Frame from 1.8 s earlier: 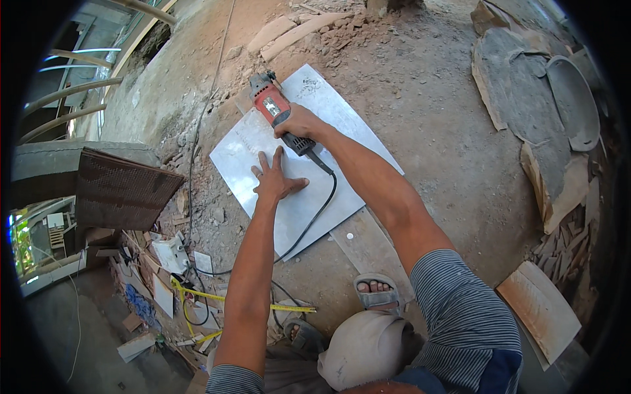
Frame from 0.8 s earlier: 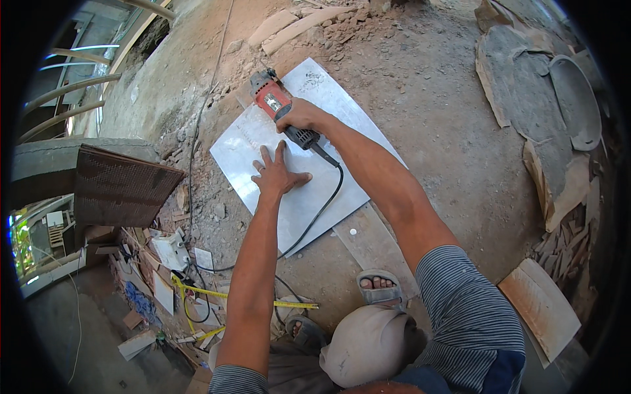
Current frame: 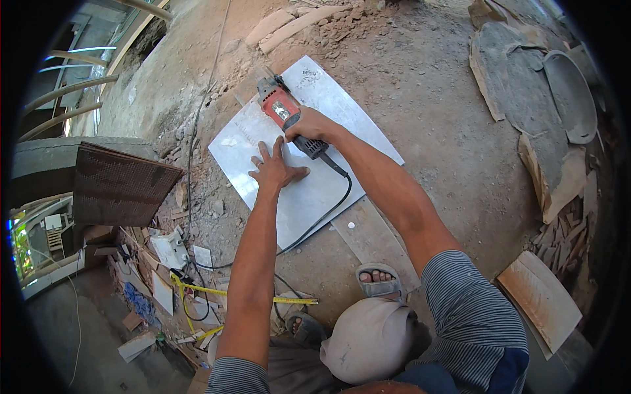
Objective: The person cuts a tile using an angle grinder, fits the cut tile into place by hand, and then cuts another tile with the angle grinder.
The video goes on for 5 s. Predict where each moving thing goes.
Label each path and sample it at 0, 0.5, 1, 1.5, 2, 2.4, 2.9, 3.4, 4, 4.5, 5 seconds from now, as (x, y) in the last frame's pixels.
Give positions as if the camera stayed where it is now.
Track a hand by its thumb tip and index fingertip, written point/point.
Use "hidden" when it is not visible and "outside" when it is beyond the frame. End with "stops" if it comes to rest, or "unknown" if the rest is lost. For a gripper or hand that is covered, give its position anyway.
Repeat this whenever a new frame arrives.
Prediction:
red corded angle grinder: (283, 112) (290, 121) (298, 129) (306, 138) (315, 149) (325, 159) (335, 172) (346, 186) (359, 203) (369, 217) (382, 231)
right hand: (291, 139)/(293, 131) (296, 148)/(300, 135) (305, 159)/(308, 137) (313, 169)/(316, 148) (322, 182)/(325, 154) (331, 191)/(334, 165) (341, 204)/(344, 177) (352, 219)/(354, 187) (363, 235)/(364, 207) (375, 249)/(376, 220) (387, 262)/(387, 233)

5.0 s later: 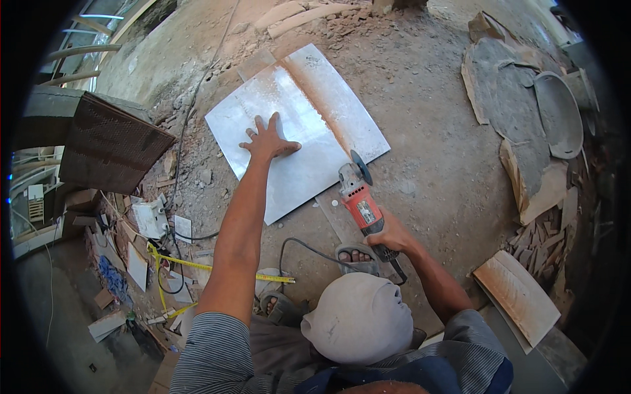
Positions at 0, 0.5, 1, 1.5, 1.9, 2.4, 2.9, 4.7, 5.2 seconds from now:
red corded angle grinder: (365, 211) (302, 103) (280, 83) (279, 85) (277, 81) (297, 110) (281, 85) (295, 102) (323, 145)
right hand: (368, 241)/(369, 214) (306, 132)/(309, 113) (282, 108)/(287, 103) (281, 109)/(286, 104) (279, 105)/(284, 101) (302, 137)/(306, 125) (283, 110)/(288, 106) (298, 130)/(300, 121) (327, 175)/(330, 153)

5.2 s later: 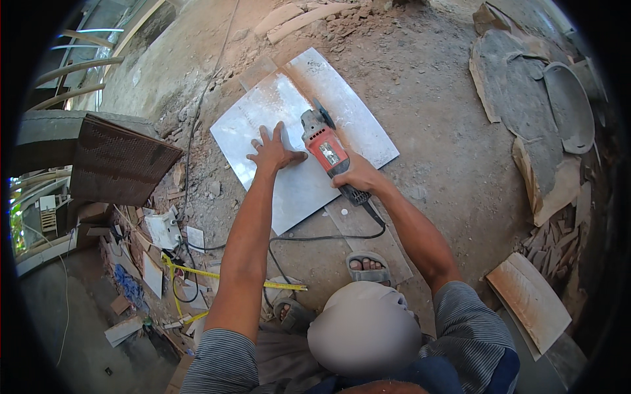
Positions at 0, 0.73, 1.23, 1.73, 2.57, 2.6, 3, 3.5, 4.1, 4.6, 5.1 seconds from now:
red corded angle grinder: (329, 154) (344, 174) (320, 139) (355, 191) (337, 163) (339, 166) (365, 207) (367, 206) (371, 212) (365, 185) (283, 89)
right hand: (335, 184)/(338, 160) (348, 204)/(350, 177) (325, 170)/(327, 151) (360, 221)/(363, 193) (342, 195)/(345, 169) (344, 198)/(347, 171) (370, 238)/(371, 211) (371, 236)/(373, 210) (376, 241)/(376, 214) (370, 218)/(370, 191) (285, 114)/(293, 102)

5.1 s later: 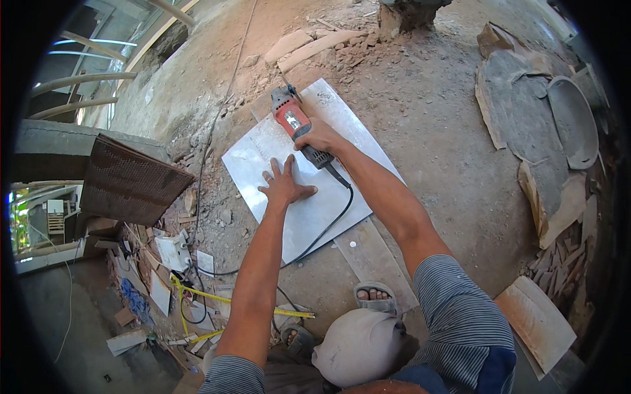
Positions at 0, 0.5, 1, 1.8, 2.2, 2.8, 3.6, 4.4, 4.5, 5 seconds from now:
red corded angle grinder: (294, 121) (291, 122) (291, 122) (309, 146) (293, 123) (298, 128) (295, 123) (313, 149) stops
right hand: (296, 147)/(304, 134) (294, 150)/(302, 137) (295, 146)/(299, 140) (314, 175)/(317, 164) (296, 148)/(299, 143) (301, 155)/(304, 149) (297, 149)/(302, 145) (319, 177)/(321, 163) (313, 170)/(316, 158) (314, 173)/(317, 163)

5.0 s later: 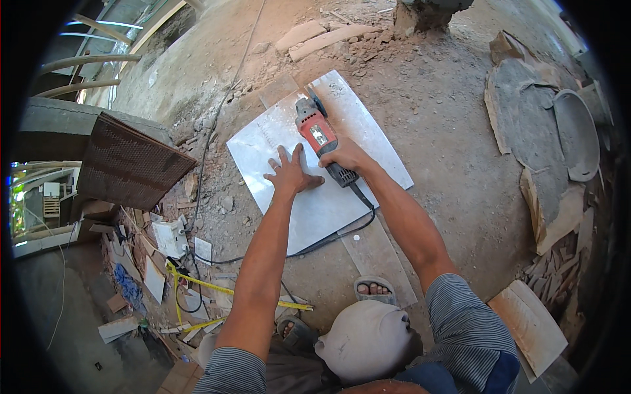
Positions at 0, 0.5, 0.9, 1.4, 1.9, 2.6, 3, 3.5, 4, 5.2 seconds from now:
red corded angle grinder: (320, 136) (334, 158) (320, 135) (337, 162) (328, 147) (346, 177) (333, 157) (346, 178) (341, 170) (353, 192)
right hand: (323, 164)/(325, 154) (337, 186)/(340, 167) (323, 163)/(325, 152) (340, 193)/(341, 173) (330, 176)/(333, 160) (350, 208)/(354, 185) (337, 186)/(339, 167) (349, 209)/(353, 187) (343, 200)/(346, 180) (356, 221)/(360, 198)

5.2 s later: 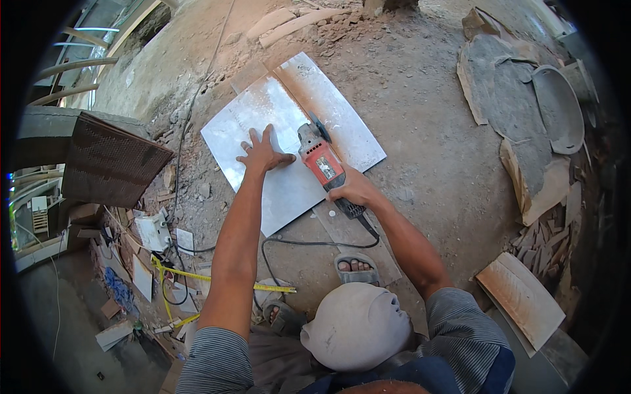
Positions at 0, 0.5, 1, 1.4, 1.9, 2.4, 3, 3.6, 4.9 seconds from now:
red corded angle grinder: (325, 167) (324, 164) (325, 166) (336, 182) (337, 181) (335, 179) (338, 182) (342, 191) (352, 205)
right hand: (330, 196)/(333, 174) (328, 194)/(332, 171) (331, 197)/(332, 177) (341, 213)/(343, 185) (341, 212)/(344, 185) (338, 209)/(341, 186) (340, 214)/(343, 190) (346, 221)/(348, 197) (356, 234)/(358, 208)

